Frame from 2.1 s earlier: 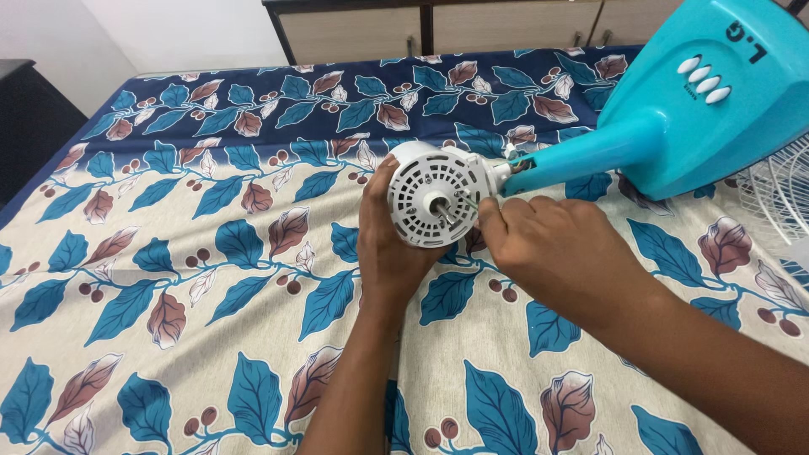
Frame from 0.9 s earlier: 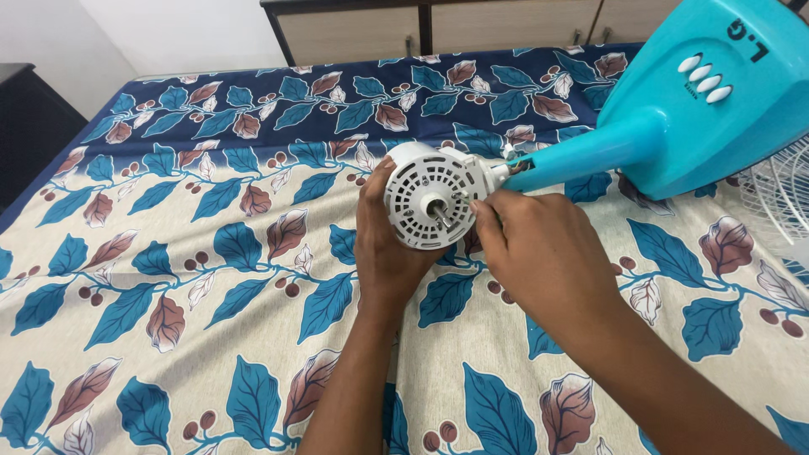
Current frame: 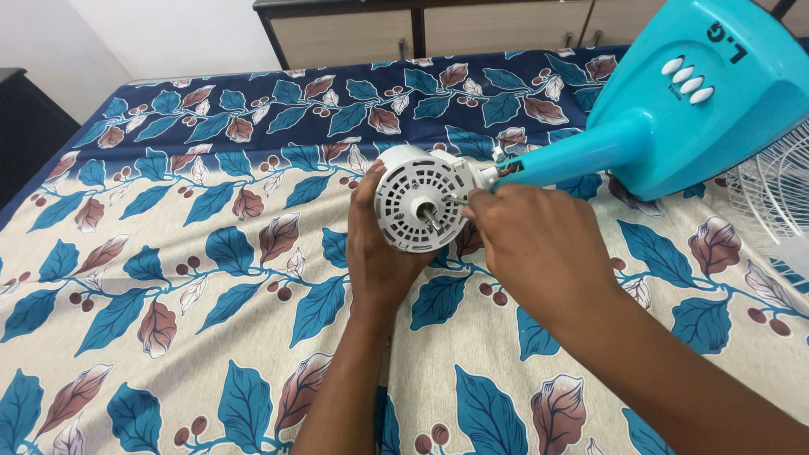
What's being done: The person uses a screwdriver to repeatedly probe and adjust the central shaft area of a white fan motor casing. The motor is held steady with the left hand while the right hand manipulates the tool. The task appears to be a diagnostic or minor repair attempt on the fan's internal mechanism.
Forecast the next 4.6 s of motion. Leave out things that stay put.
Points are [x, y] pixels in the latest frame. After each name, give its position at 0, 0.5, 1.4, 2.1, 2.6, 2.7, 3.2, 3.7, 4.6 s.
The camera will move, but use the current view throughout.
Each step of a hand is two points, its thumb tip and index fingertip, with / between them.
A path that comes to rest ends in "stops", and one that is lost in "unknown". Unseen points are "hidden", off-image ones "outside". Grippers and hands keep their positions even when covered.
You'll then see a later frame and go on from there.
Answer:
green-handled screwdriver: [464, 202] [462, 202] [459, 200] [501, 210] [492, 215] [489, 216] [494, 216] [486, 218] [469, 211]
right hand: [480, 217]/[482, 211] [492, 219]/[488, 199] [501, 226]/[491, 213] [490, 228]/[502, 200] [480, 224]/[483, 201] [478, 227]/[479, 205] [482, 225]/[486, 204] [474, 231]/[474, 205] [474, 217]/[468, 218]

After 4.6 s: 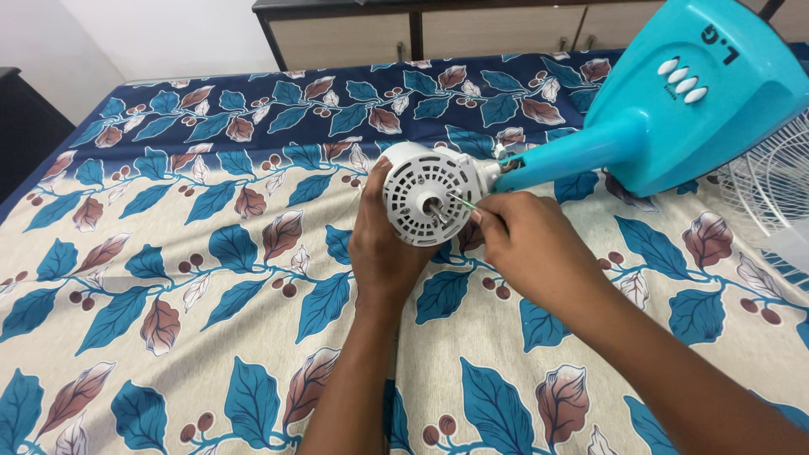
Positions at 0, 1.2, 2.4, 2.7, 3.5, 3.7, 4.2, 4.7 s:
green-handled screwdriver: [475, 209] [470, 209] [468, 197] [472, 206] [466, 201] [467, 203] [463, 195] [470, 200]
right hand: [480, 215]/[473, 216] [473, 206]/[454, 228] [496, 225]/[487, 198] [484, 225]/[490, 233] [497, 232]/[483, 199] [476, 218]/[496, 229] [480, 218]/[469, 199] [480, 223]/[479, 203]

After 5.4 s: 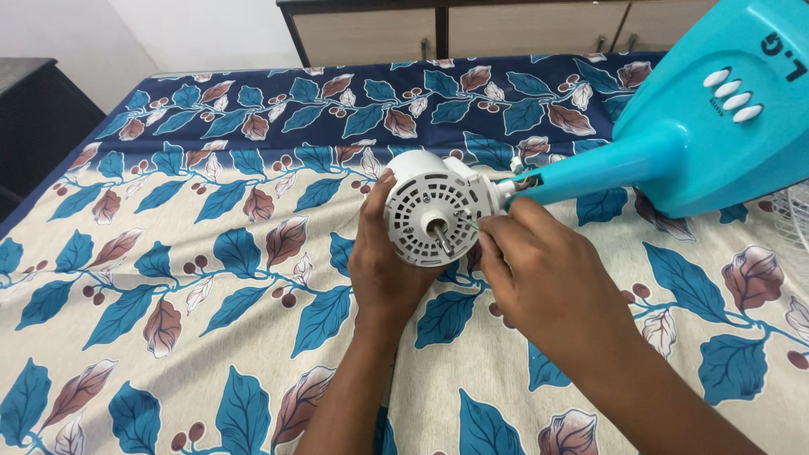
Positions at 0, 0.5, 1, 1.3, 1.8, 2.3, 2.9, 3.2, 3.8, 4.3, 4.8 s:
green-handled screwdriver: [477, 226] [493, 231] [491, 235] [489, 234] [489, 236] [481, 232] [476, 224] [473, 222] [482, 233] [483, 229] [481, 236]

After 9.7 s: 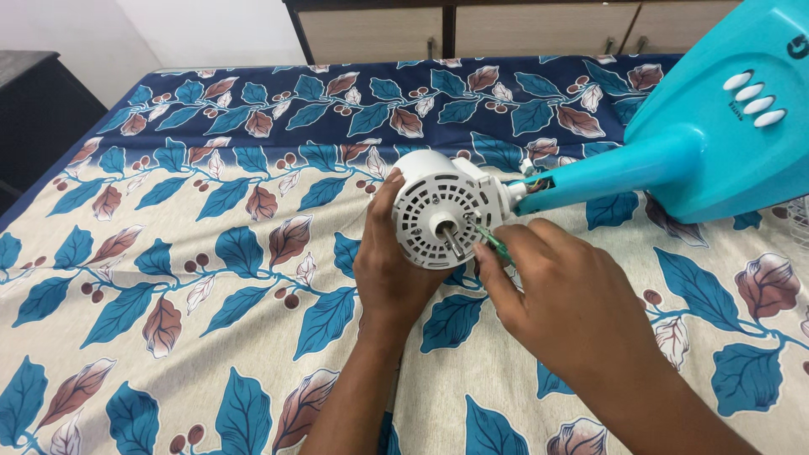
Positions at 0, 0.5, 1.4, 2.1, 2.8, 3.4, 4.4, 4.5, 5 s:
green-handled screwdriver: [494, 243] [496, 241] [489, 235] [492, 234] [487, 235] [488, 242] [505, 232] [505, 235] [480, 219]
right hand: [484, 259]/[502, 244] [496, 262]/[501, 233] [489, 256]/[500, 237] [490, 256]/[502, 240] [490, 257]/[502, 247] [492, 263]/[500, 239] [486, 240]/[496, 220] [487, 243]/[495, 222] [473, 229]/[482, 211]

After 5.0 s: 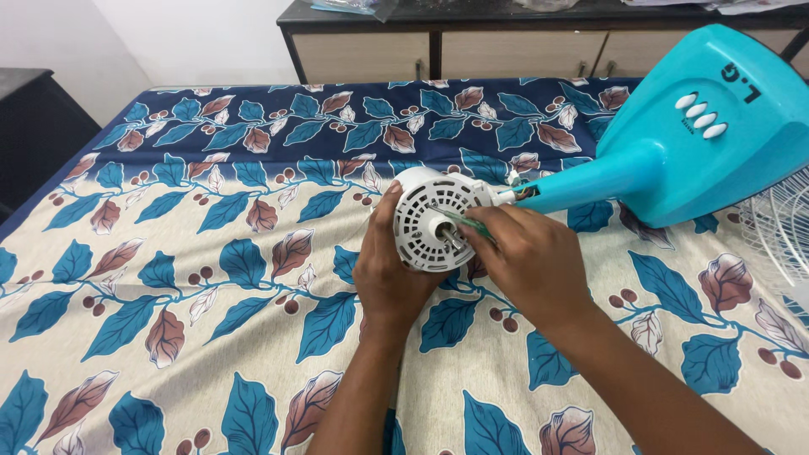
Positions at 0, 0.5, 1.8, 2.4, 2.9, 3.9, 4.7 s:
green-handled screwdriver: [470, 224] [469, 227] [512, 221] [525, 226] [520, 232] [514, 238] [513, 236]
right hand: [464, 233]/[472, 216] [467, 237]/[467, 219] [501, 236]/[507, 212] [516, 243]/[513, 217] [509, 246]/[507, 223] [502, 254]/[501, 231] [504, 251]/[503, 229]

